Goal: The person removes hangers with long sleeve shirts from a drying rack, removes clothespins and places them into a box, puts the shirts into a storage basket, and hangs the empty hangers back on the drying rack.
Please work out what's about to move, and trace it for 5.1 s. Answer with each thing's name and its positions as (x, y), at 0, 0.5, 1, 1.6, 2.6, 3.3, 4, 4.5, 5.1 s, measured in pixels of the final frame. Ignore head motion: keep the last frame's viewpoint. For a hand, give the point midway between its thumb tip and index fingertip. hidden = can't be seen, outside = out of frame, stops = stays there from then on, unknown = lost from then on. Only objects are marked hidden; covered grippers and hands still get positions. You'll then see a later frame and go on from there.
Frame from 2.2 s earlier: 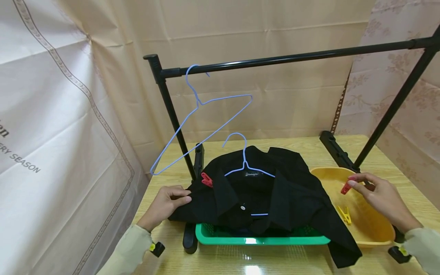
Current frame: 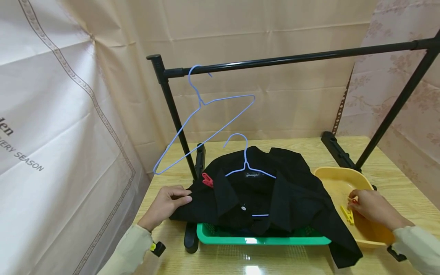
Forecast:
black long sleeve shirt: (261, 198) (260, 198) (261, 198) (261, 198) (259, 199) (259, 202) (258, 208) stops
right hand: (350, 203) (350, 199) (339, 185) (316, 172) (269, 172) (247, 178) (216, 181) (208, 185) (203, 186)

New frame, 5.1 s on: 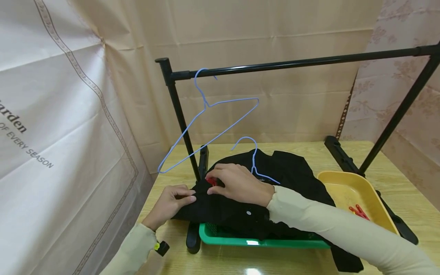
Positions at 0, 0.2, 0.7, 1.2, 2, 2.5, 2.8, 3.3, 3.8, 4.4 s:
red clothespin: (212, 181) (212, 179) (211, 181) (209, 179) (209, 175) (211, 178) (215, 178) (221, 175) (228, 175) (238, 174)
right hand: (208, 186) (209, 185) (208, 185) (207, 183) (206, 181) (208, 183) (213, 182) (219, 179) (227, 176) (238, 175)

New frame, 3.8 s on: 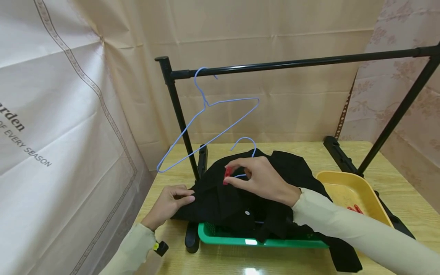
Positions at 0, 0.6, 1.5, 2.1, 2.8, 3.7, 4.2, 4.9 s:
red clothespin: (228, 175) (237, 174) (250, 172) (258, 173) (269, 173) (285, 170) (291, 169) (308, 176)
right hand: (226, 176) (237, 175) (252, 172) (260, 172) (272, 172) (290, 169) (297, 167) (314, 171)

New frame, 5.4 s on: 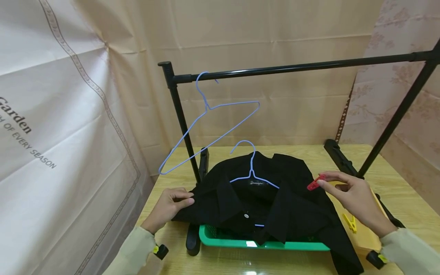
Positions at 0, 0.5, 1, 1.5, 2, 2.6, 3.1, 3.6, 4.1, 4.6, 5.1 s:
red clothespin: (316, 183) (327, 188) (336, 196) (343, 202) (346, 210) (352, 221) (355, 223) (350, 226) stops
right hand: (321, 179) (334, 184) (340, 191) (342, 199) (343, 207) (345, 215) (345, 217) (344, 208) (326, 203) (324, 216) (321, 206)

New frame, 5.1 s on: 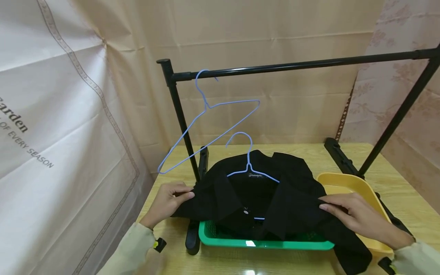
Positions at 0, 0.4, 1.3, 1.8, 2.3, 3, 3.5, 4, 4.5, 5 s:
blue wire hanger: (249, 167) (241, 168) (228, 170) (217, 169) (211, 166) (215, 173) (212, 167) (207, 170) stops
left hand: (196, 193) (204, 192) (220, 181) (211, 179) (208, 176) (210, 180) (209, 178) (204, 178) (206, 179) (207, 180)
right hand: (321, 206) (318, 201) (306, 196) (311, 191) (308, 180) (309, 178) (297, 189) (303, 190) (295, 195) (293, 191)

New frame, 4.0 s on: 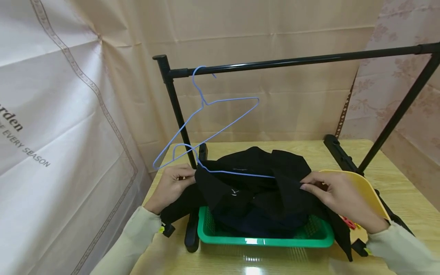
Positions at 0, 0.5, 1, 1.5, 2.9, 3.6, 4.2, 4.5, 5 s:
right hand: (303, 188) (294, 193) (292, 189) (294, 185) (300, 181) (297, 188) (295, 192) (292, 194) (293, 196)

